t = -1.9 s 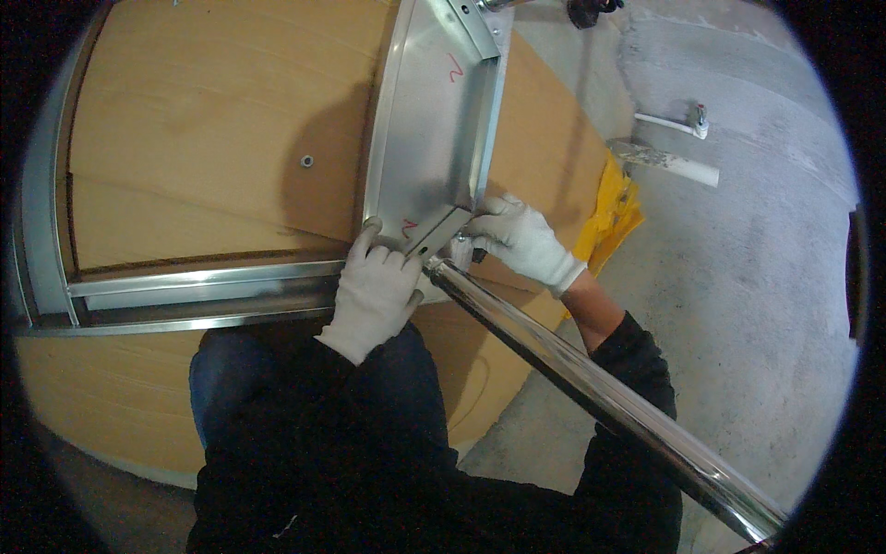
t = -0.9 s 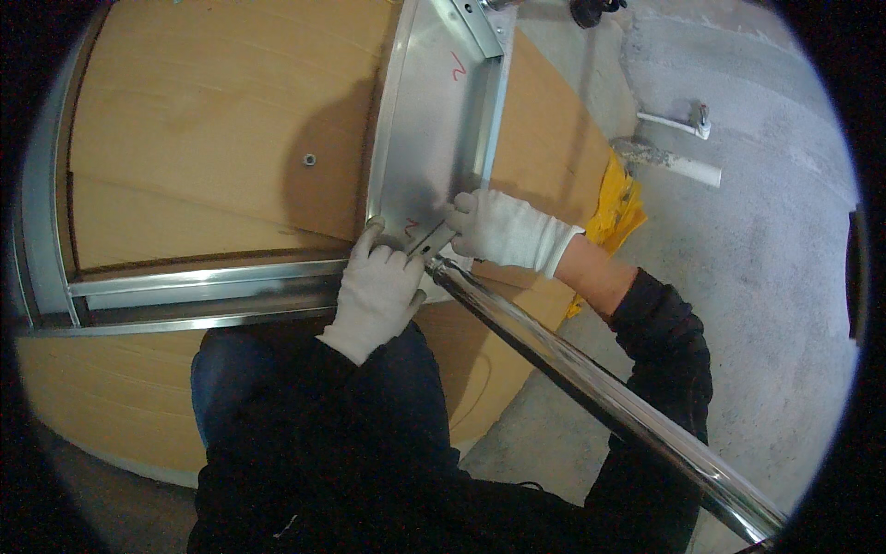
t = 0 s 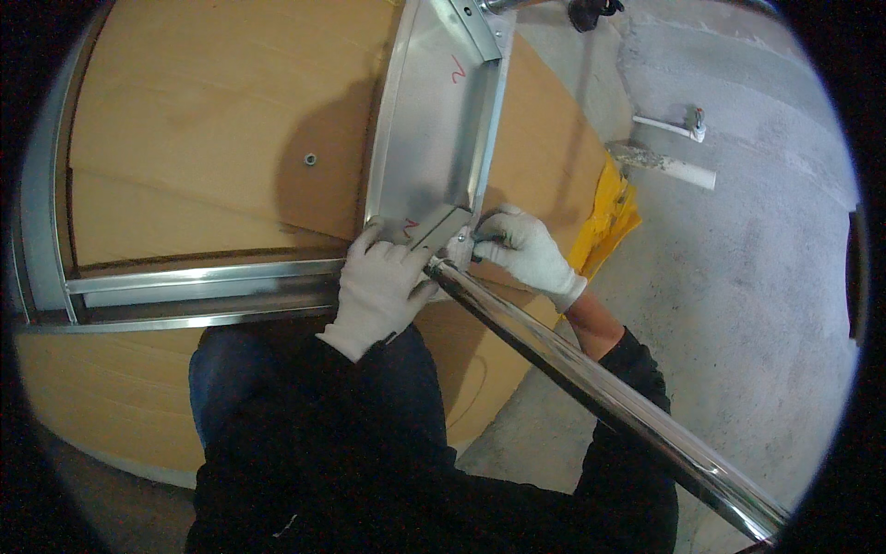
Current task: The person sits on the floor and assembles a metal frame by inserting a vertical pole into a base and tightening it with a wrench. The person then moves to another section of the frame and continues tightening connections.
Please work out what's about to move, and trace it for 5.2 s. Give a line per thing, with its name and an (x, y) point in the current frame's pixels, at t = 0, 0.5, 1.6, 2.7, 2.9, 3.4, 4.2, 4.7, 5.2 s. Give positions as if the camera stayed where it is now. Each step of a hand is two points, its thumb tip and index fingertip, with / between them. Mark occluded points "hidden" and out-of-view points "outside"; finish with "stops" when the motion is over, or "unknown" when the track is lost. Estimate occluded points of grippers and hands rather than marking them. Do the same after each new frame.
small metal wrench: (473, 237) hidden hidden (485, 220) (482, 223) (473, 229) (473, 220) (473, 232) (462, 222)
left hand: (429, 287)/(429, 246) (426, 265)/(429, 257) (425, 253)/(423, 246) (424, 246)/(409, 238) (421, 246)/(409, 235) (422, 248)/(411, 237) (425, 253)/(415, 246) stops
right hand: (479, 251)/(481, 236) (448, 274)/(440, 258) (442, 256)/(430, 234) (486, 230)/(482, 224) (479, 238)/(478, 233) (471, 240)/(477, 231) (466, 237)/(463, 231) (473, 248)/(482, 231) (478, 226)/(466, 220)

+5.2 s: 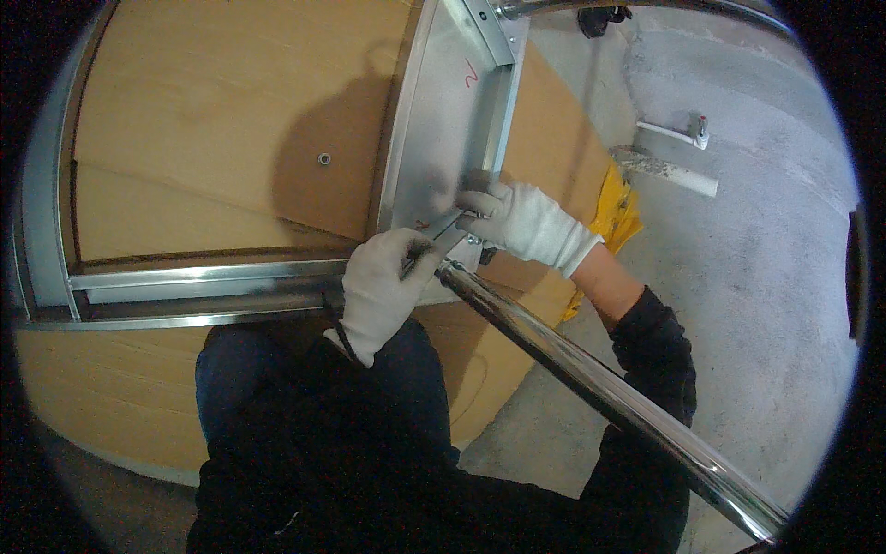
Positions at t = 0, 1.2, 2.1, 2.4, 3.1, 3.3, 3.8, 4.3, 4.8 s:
right hand: (487, 230)/(474, 224) (471, 246)/(462, 245) (484, 245)/(478, 235) (485, 247)/(479, 237) (484, 244)/(479, 235) (478, 239)/(475, 230) (469, 250)/(469, 233) (469, 254)/(475, 248) (465, 243)/(472, 235)

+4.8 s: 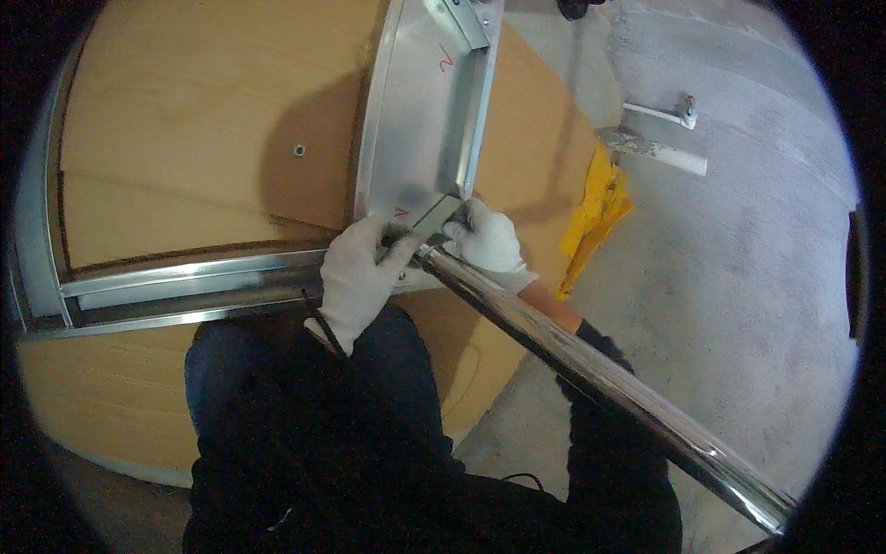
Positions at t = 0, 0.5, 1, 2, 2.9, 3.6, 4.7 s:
right hand: (451, 227)/(457, 219) (455, 220)/(450, 215) (457, 237)/(453, 226) (469, 232)/(465, 224) stops

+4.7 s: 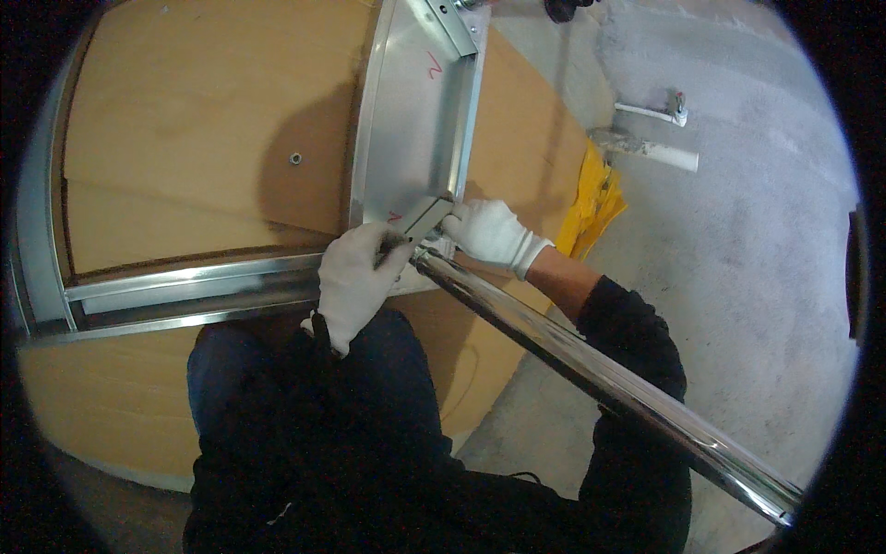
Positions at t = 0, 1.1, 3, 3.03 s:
left hand: (407, 246)/(396, 242) (358, 242)/(352, 233) (401, 378)/(380, 360) (401, 377)/(380, 361)
right hand: (458, 235)/(460, 227) (476, 303)/(476, 290) (357, 331)/(361, 285) (361, 331)/(361, 288)

